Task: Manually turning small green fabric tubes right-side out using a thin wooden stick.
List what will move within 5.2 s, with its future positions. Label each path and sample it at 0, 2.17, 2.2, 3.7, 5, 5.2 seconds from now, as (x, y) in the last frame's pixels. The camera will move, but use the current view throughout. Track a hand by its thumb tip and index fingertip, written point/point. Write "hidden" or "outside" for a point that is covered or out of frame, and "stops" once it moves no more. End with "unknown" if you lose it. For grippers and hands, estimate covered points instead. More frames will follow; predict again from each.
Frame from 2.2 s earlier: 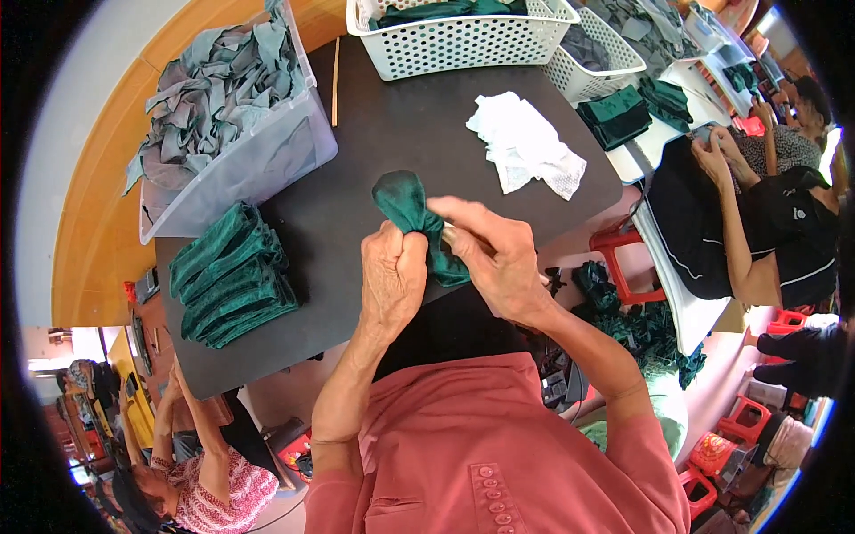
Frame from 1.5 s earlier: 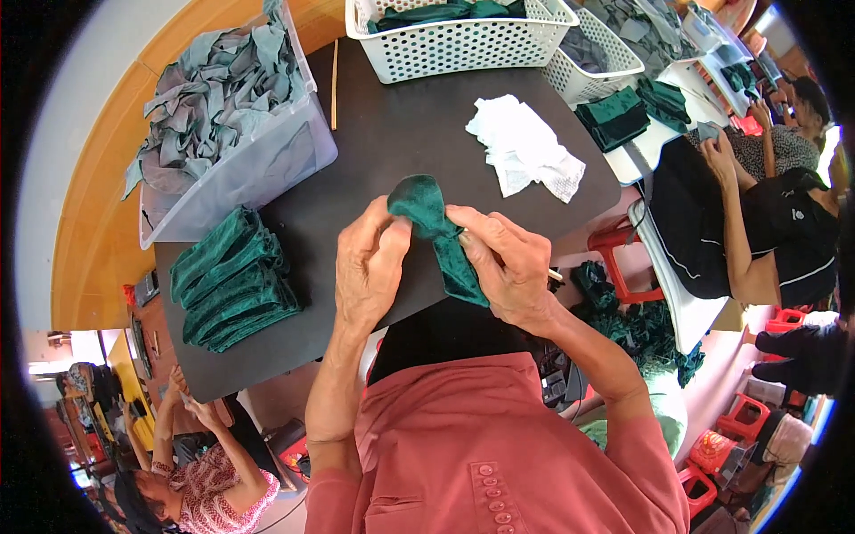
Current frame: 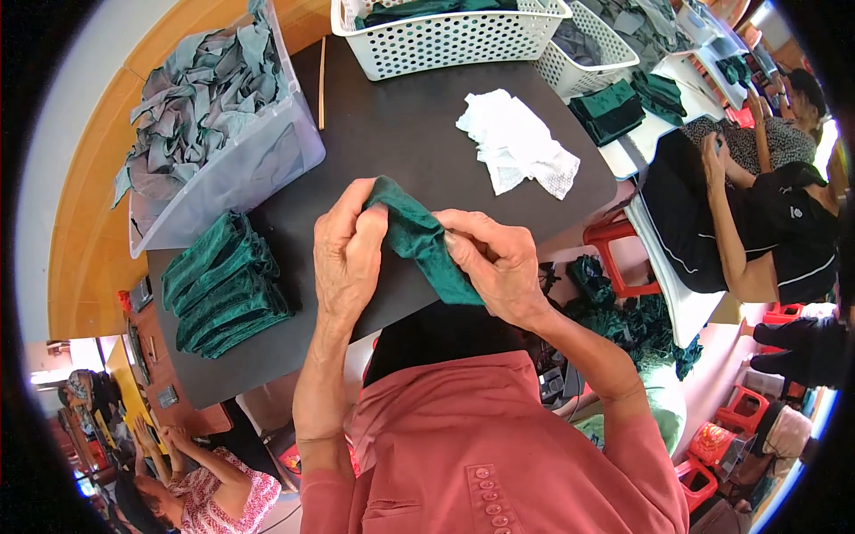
green velvet fabric tube: (422, 240) (405, 260) (405, 260) (435, 292) (404, 257) (430, 266)
thin wooden stick: hidden hidden hidden hidden (518, 266) (482, 199)
left hand: (374, 207)/(388, 201) (379, 221)/(401, 218) (379, 223)/(401, 220) (421, 263)/(434, 264) (386, 227)/(414, 231) (420, 235)/(435, 241)
right hand: (446, 238)/(434, 219) (429, 264)/(418, 252) (429, 266)/(418, 253) (451, 288)/(446, 293) (496, 276)/(482, 265) (452, 209)/(442, 184)

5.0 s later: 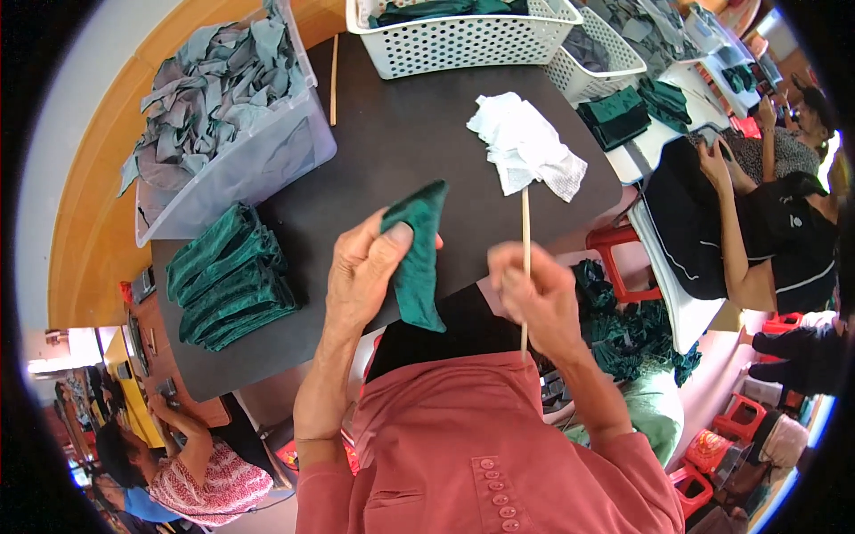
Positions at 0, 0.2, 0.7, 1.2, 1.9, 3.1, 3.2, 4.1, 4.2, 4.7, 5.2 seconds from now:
green velvet fabric tube: (417, 254) (442, 264) (427, 262) (434, 269) (440, 227) (211, 267) (210, 268) (202, 286) (198, 288) (205, 291) (230, 282)
thin wooden stick: (526, 267) (495, 199) (496, 204) (490, 207) (502, 152) (291, 206) (284, 208) (223, 253) (202, 248) (286, 264) (313, 275)
left hand: (401, 223)/(427, 228) (434, 232)/(446, 239) (416, 242)/(425, 221) (434, 231)/(434, 215) (421, 222)/(447, 238) (172, 288)/(168, 273) (172, 290)/(169, 277) (204, 296)/(190, 279) (185, 288)/(172, 274) (168, 342)/(161, 318) (236, 313)/(231, 305)
right hand: (505, 275)/(492, 264) (467, 208)/(457, 183) (461, 233)/(452, 189) (453, 232)/(452, 215) (466, 165)/(462, 158) (265, 226)/(262, 208) (257, 231)/(256, 217) (223, 272)/(220, 260) (207, 264)/(204, 251) (269, 281)/(253, 267) (291, 298)/(284, 293)

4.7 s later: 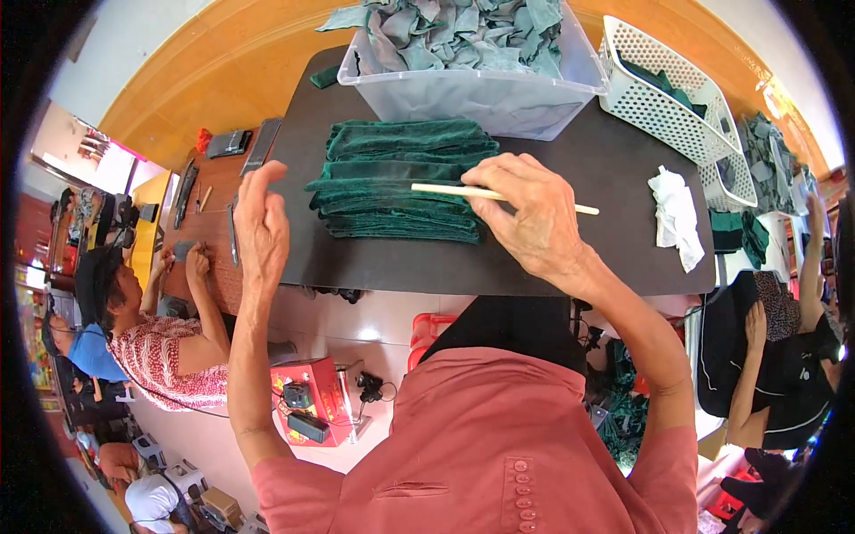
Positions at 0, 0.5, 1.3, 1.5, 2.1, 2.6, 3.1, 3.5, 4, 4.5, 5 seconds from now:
green velvet fabric tube: (394, 171) (412, 180) hidden hidden hidden hidden hidden hidden hidden hidden hidden
thin wooden stick: (505, 198) (502, 222) (605, 211) stops
grey-backed green fabric tube: hidden hidden hidden hidden hidden hidden (561, 20) (616, 206) (613, 243) stops
left hand: (278, 199)/(289, 170) (385, 213)/(389, 202) (670, 213)/(689, 211) (657, 226)/(674, 218) (621, 95)/(629, 89) (449, 45)/(453, 42) outside (639, 131)/(641, 123) (604, 255)/(598, 253) (601, 249)/(595, 252) (596, 244)/(597, 239)
right hand: (476, 202)/(473, 181) (468, 230)/(471, 221) (637, 208)/(650, 196) (663, 213)/(672, 206) (673, 214)/(681, 214) (643, 242)/(649, 232) (640, 171)/(664, 138) (625, 214)/(627, 224) (623, 237)/(611, 244) (610, 246)/(605, 246) (610, 241)/(609, 238)

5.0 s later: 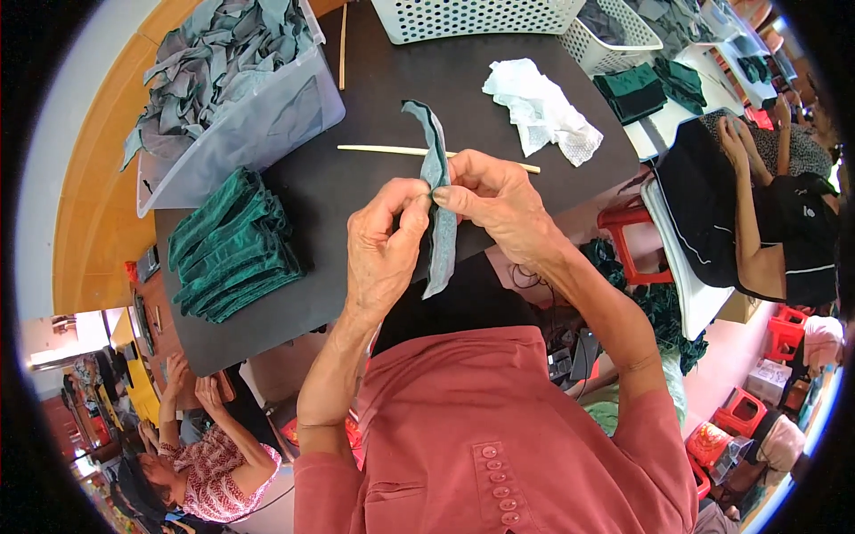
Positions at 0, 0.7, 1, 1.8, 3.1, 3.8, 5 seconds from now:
grey-backed green fabric tube: (438, 198) (440, 195) (443, 193) (439, 168) (455, 197) (451, 199) (473, 204)
left hand: (426, 207)/(427, 199) (424, 195)/(422, 192) (427, 194)/(430, 197) (445, 210)/(435, 195) (439, 198)/(436, 222) (428, 166)/(436, 197) (436, 171)/(446, 205)
right hand: (439, 195)/(439, 191) (442, 194)/(446, 198) (453, 184)/(458, 184) (439, 173)/(448, 181) (436, 168)/(436, 126) (443, 165)/(449, 152) (437, 178)/(446, 156)

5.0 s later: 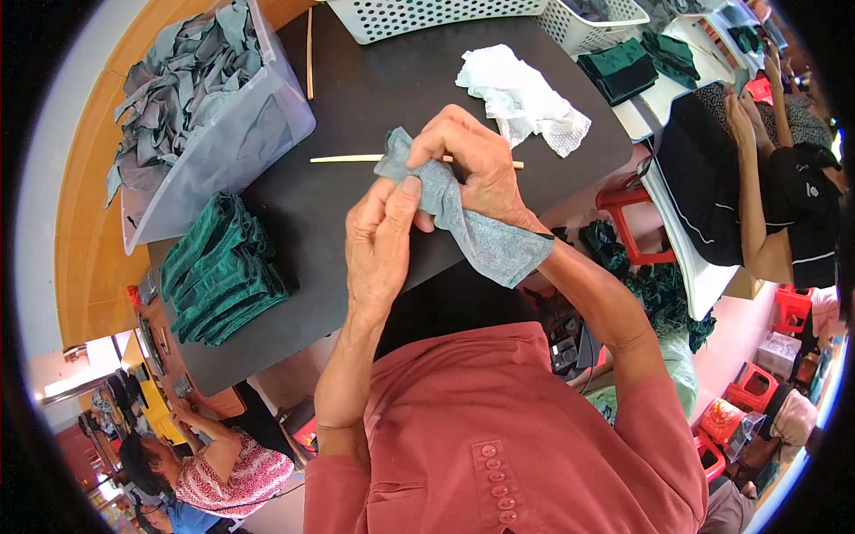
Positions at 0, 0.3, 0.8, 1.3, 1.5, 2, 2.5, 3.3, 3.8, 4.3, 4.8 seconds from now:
grey-backed green fabric tube: (452, 210) (449, 216) (449, 214) (451, 214) (453, 215) (450, 214) (440, 198) (437, 160) (425, 217) (395, 175) (401, 189)
left hand: (409, 180)/(424, 213) (421, 190)/(429, 223) (420, 187)/(428, 218) (420, 187)/(439, 206) (409, 169)/(425, 186) (420, 188)/(418, 211) (440, 211)/(441, 205) (417, 165)/(413, 169) (428, 185)/(422, 185) (380, 178)/(387, 132) (359, 217)/(366, 188)
right hand: (412, 186)/(417, 162) (417, 178)/(416, 149) (420, 171)/(432, 147) (421, 166)/(426, 145) (419, 168)/(425, 149) (413, 175)/(413, 135) (423, 153)/(433, 140) (435, 171)/(434, 156) (441, 243)/(460, 243) (440, 147)/(407, 214) (457, 190)/(471, 253)

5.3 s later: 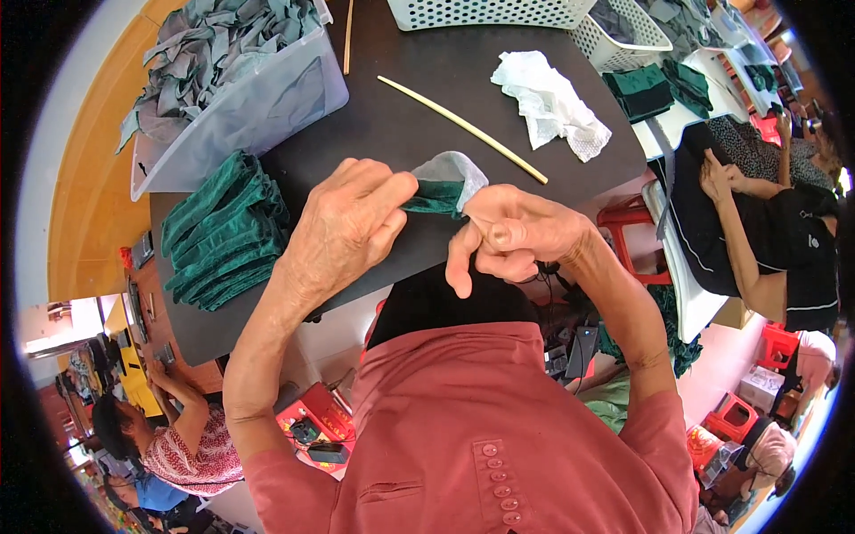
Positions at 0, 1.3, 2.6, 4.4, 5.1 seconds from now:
grey-backed green fabric tube: (441, 187) (399, 196) (401, 200) (408, 197) (405, 207)
left hand: (390, 213)/(399, 192) (354, 197)/(375, 188) (391, 236)/(409, 232) (366, 164)/(408, 169) (390, 178)/(416, 165)
right hand: (501, 228)/(503, 247) (441, 268)/(417, 159) (492, 126)/(483, 103) (432, 179)/(415, 166) (399, 189)/(406, 153)

